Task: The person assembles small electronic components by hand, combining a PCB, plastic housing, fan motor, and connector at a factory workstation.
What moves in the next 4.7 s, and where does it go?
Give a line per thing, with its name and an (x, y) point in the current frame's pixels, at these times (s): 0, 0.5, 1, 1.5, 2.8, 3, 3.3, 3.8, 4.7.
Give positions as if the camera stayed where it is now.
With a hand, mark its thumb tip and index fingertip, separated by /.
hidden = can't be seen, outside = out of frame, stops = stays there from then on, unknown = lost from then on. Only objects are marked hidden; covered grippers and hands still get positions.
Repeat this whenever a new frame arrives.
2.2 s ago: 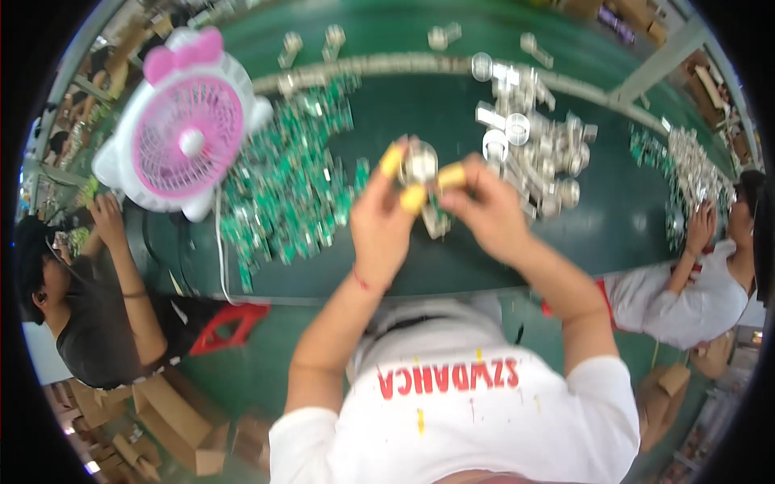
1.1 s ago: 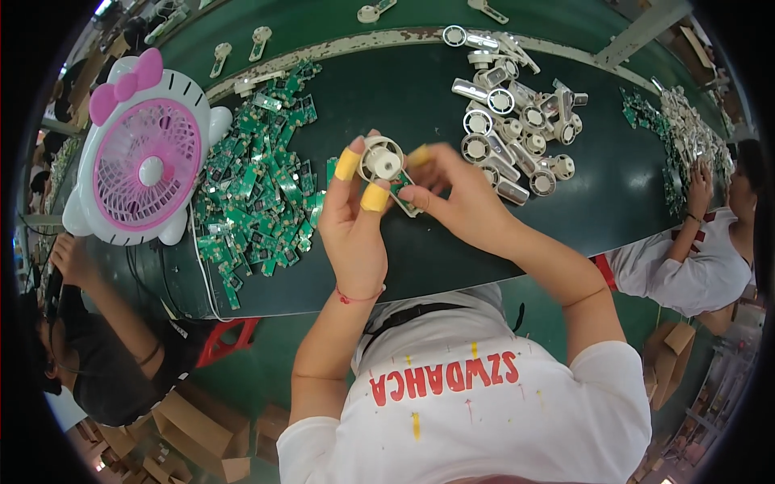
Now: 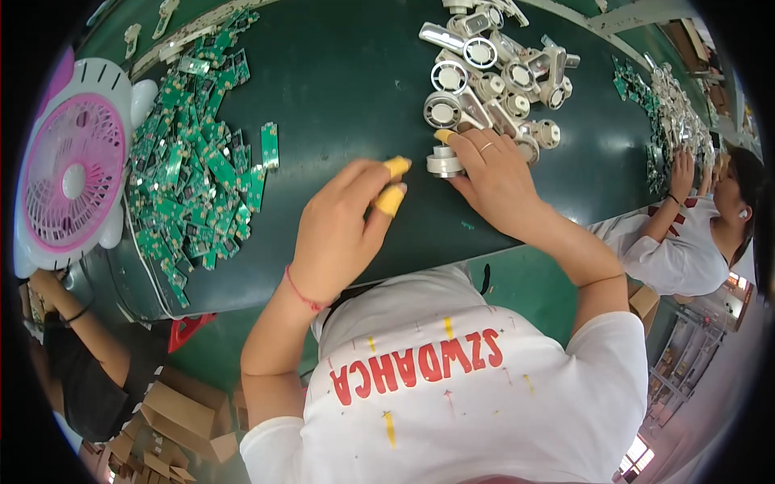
white plastic fan housing with motor: (453, 161) (417, 235) (406, 237) (390, 206) (374, 242) (375, 242) (395, 262) (402, 260) (417, 308)
green circuit board: (269, 145) (269, 145) (269, 145) (269, 145) (345, 232) (318, 221) (326, 215) (301, 194) (354, 249)
left hand: (389, 192)/(398, 170) (350, 197)/(349, 175) (364, 222)/(362, 211) (342, 211)/(343, 199) (346, 234)/(344, 186) (339, 214)/(327, 180) (326, 213)/(341, 190) (319, 215)/(329, 198) (344, 236)/(348, 222)
right hand: (454, 177)/(448, 141) (416, 243)/(383, 201) (410, 246)/(374, 221) (411, 165)/(388, 165) (370, 227)/(360, 213) (373, 215)/(370, 207) (377, 217)/(375, 213) (375, 204)/(370, 206) (373, 245)/(373, 252)

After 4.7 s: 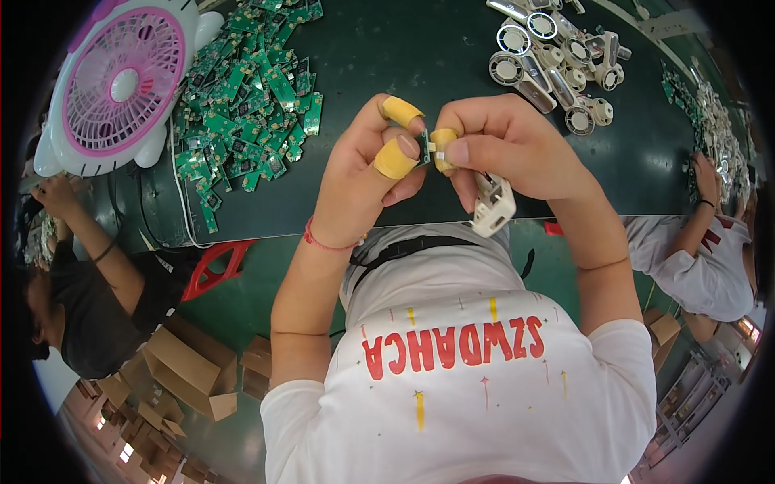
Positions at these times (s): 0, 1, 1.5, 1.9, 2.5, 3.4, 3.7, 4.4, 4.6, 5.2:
white plastic fan housing with motor: (492, 203) (513, 213) (479, 162) (437, 180) (412, 98) (412, 72) outside hidden hidden hidden
green circuit board: (425, 145) (435, 166) (454, 84) (447, 107) (440, 134) (429, 125) outside hidden hidden hidden
white plastic fan housing with motor: hidden hidden hidden hidden hidden hidden hidden outside (462, 90) (414, 156)
left hand: (414, 137)/(417, 133) (436, 162)/(425, 144) (381, 108)/(409, 92) (429, 132)/(457, 120) (420, 107)/(395, 42) (429, 81)/(387, 25) (395, 52)/(305, 12) (404, 70)/(403, 35) (423, 122)/(425, 107) (362, 116)/(348, 114)
right hand: (444, 150)/(439, 164) (444, 168)/(446, 177) (469, 135)/(471, 120) (463, 161)/(446, 145) (438, 125)/(432, 100) (418, 122)/(418, 125) outside outside (477, 53)/(444, 51) (429, 146)/(425, 132)

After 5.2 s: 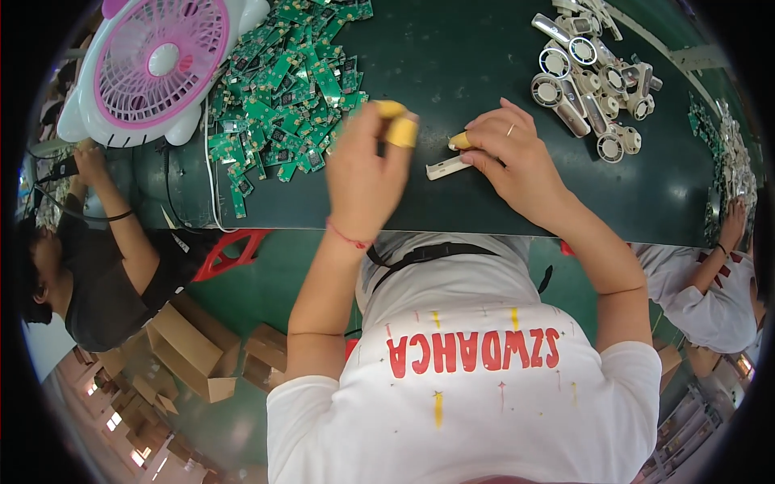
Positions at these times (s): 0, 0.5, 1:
white plastic fan housing with motor: (453, 166) (482, 178) (487, 180)
green circuit board: (351, 104) (375, 103) (468, 132)
left hand: (408, 121)/(394, 117) (358, 113)/(360, 97) (456, 149)/(472, 113)
right hand: (468, 157)/(465, 143) (477, 148)/(478, 143) (483, 145)/(486, 138)

